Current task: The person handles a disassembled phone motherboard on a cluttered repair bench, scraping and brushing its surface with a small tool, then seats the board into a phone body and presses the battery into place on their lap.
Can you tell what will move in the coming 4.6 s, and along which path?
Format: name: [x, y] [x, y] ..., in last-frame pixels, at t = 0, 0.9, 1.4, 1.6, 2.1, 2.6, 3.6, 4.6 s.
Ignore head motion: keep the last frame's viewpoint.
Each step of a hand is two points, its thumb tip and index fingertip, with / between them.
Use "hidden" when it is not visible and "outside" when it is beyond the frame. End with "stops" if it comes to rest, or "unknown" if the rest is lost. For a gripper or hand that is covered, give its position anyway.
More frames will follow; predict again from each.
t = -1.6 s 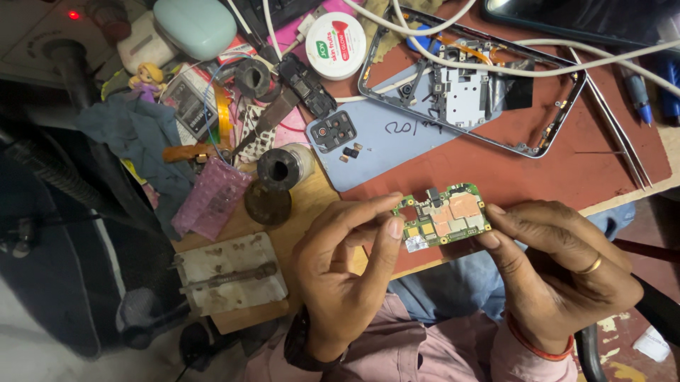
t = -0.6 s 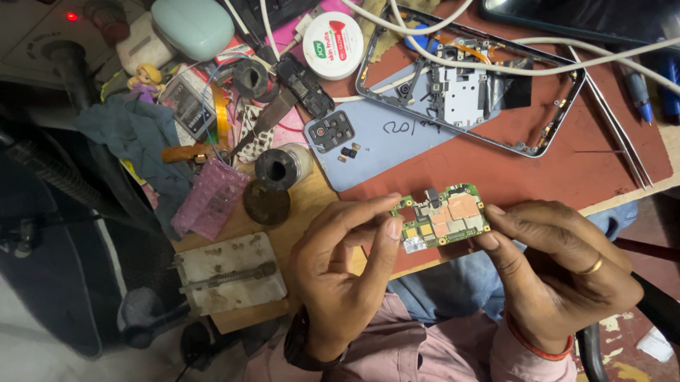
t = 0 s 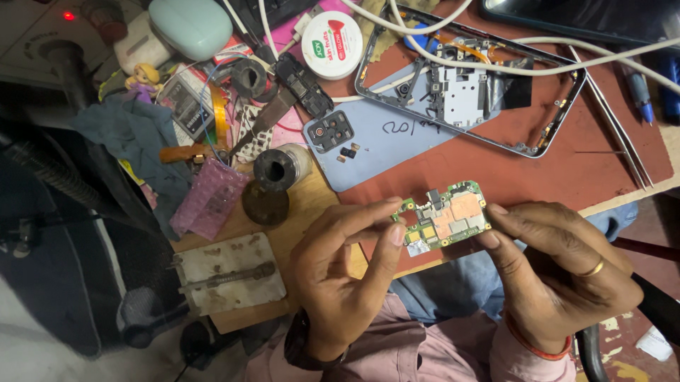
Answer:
green phone motherboard: [442, 219] [448, 221] [448, 221] [440, 218] [438, 206] stops
thin metal needle tool: [600, 152] [600, 152] [600, 152] [600, 152] [513, 205] [446, 245] [439, 238] [453, 243]
small white sticker: [418, 248] [422, 251] [422, 249] [417, 247] [417, 231] [420, 227] [418, 229] [417, 232]
left hand: [397, 230]/[389, 201] [405, 242]/[394, 220] [404, 240]/[394, 220] [396, 235]/[385, 213] [402, 224]/[396, 200] [405, 224]/[395, 203] [404, 231]/[393, 206] [400, 226]/[389, 201]
right hand: [479, 221]/[508, 205] [477, 216]/[504, 208] [475, 213]/[505, 202] [481, 223]/[502, 207] [581, 170]/[608, 162] [453, 253]/[475, 251] [444, 250]/[468, 239] [448, 250]/[486, 251]

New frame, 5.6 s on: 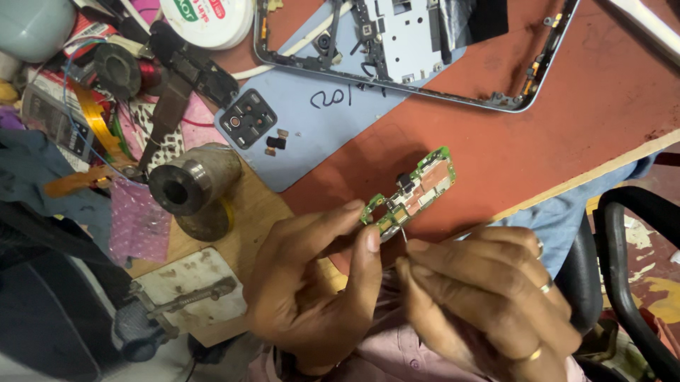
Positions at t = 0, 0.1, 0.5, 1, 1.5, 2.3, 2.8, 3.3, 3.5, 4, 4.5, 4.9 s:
green phone motherboard: [410, 195] [409, 197] [409, 194] [413, 195] [414, 197] [414, 196] [414, 196] [409, 193] [409, 191] [409, 189] [398, 204] [387, 204]
thin metal needle tool: [405, 239] [406, 241] [429, 234] [425, 234] [420, 233] [422, 225] [412, 233] [470, 232] [549, 182] [540, 148] [556, 162] [556, 162]
small white sticker: [390, 232] [388, 233] [389, 231] [391, 231] [391, 229] [392, 228] [390, 228] [388, 227] [388, 225] [388, 223] [378, 233] [376, 226]
left hand: [370, 228]/[345, 207] [369, 228]/[345, 207] [368, 225]/[343, 204] [371, 230]/[345, 211] [372, 231]/[348, 213] [374, 231]/[351, 220] [370, 229]/[349, 217] [371, 225]/[345, 210] [369, 225]/[346, 205] [368, 223]/[343, 199] [353, 227]/[338, 195] [354, 240]/[310, 192]
right hand: [396, 260]/[432, 267] [392, 258]/[431, 264] [428, 243]/[474, 253] [418, 244]/[463, 253] [412, 245]/[458, 255] [422, 235]/[462, 238] [395, 252]/[436, 258] [466, 241]/[509, 254] [547, 209]/[573, 205] [558, 184]/[571, 170] outside unknown

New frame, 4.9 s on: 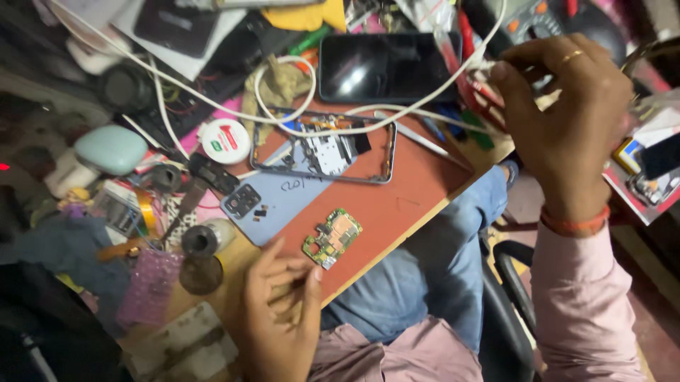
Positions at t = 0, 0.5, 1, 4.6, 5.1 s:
left hand: [316, 275]/[285, 244] [328, 272]/[291, 257] unknown
right hand: [502, 79]/[505, 69] outside [598, 168]/[615, 128] outside outside

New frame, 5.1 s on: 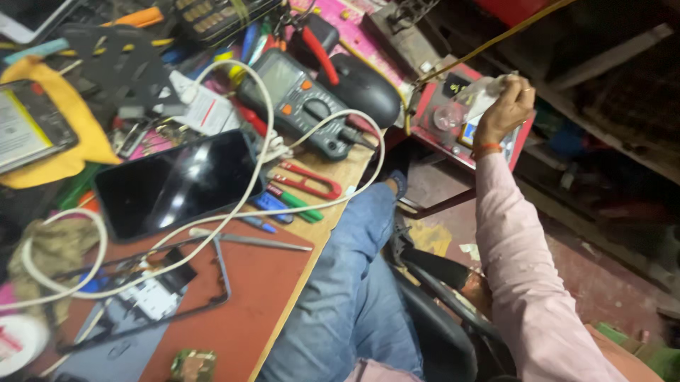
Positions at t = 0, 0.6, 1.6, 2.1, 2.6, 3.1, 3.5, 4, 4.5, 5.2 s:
green phone motherboard: [193, 367] [250, 317] [271, 320] [276, 323] [277, 325] [280, 330] [281, 335] stops
worn toothbrush: hidden hidden outside outside outside [262, 369] [320, 325] [304, 345] outside outside
right hand: [525, 63]/[510, 65] [413, 249]/[406, 226] outside/[245, 381] [299, 381]/[246, 379] outside [297, 380]/[254, 379] [316, 361]/[297, 352] [324, 358]/[305, 346] outside/[249, 374] outside/[281, 375]

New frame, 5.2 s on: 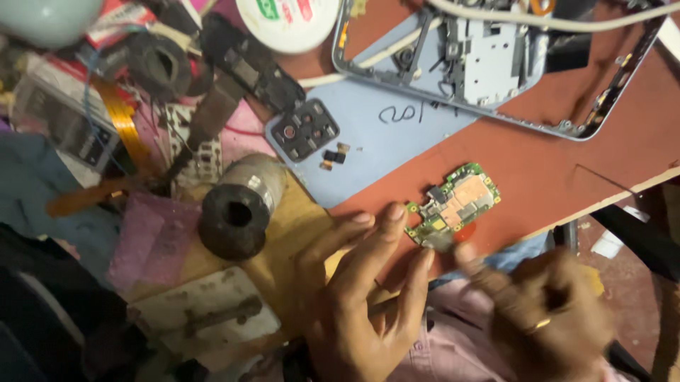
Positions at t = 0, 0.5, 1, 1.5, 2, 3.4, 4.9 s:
green phone motherboard: [453, 205] [454, 204] [453, 203] [454, 204] [455, 204] [455, 207] [468, 202]
worn toothbrush: [450, 248] [444, 250] [446, 248] [525, 244] [621, 238] [635, 245] [633, 254]
small white sticker: hidden hidden hidden [433, 238] [436, 238] [438, 240] [457, 242]
left hand: [422, 244]/[384, 226] [423, 243]/[384, 226] [421, 240]/[380, 226] [430, 240]/[400, 238] [427, 239]/[396, 234] [431, 241]/[395, 240] [441, 236]/[410, 222]
right hand: [485, 278]/[489, 256] [482, 275]/[481, 241] [476, 275]/[482, 245] [583, 268]/[613, 241] [616, 261]/[640, 234] [617, 266]/[604, 255] [618, 264]/[644, 242]

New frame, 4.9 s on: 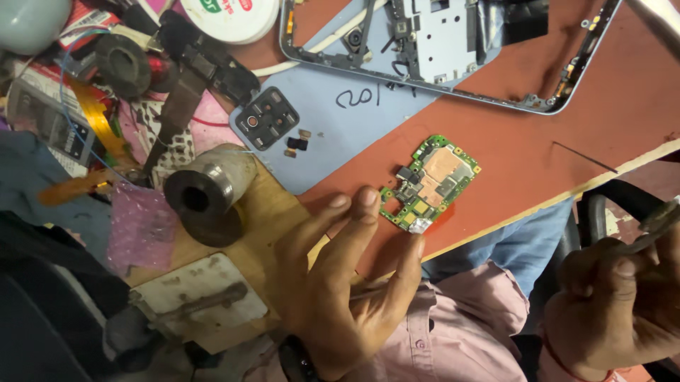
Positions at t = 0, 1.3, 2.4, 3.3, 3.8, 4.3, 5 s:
green phone motherboard: [430, 185] [452, 203] [475, 245] [452, 230] [445, 232] [445, 243] [438, 216]
worn toothbrush: [642, 241] [659, 261] [585, 325] [576, 294] [554, 234] [541, 236] outside
small white sticker: [420, 226] [444, 238] hidden [477, 249] [485, 260] [573, 205] outside
left hand: [410, 222]/[364, 206] [420, 240]/[407, 212] [454, 289]/[446, 295] [447, 286]/[419, 277] [429, 290]/[400, 265] [425, 297]/[397, 272] [430, 270]/[402, 241]
right hand: [624, 252]/[656, 228] [641, 275]/outside [477, 259]/[497, 240] [492, 249]/[500, 247] [509, 248]/[481, 251] [496, 254]/[452, 240] outside

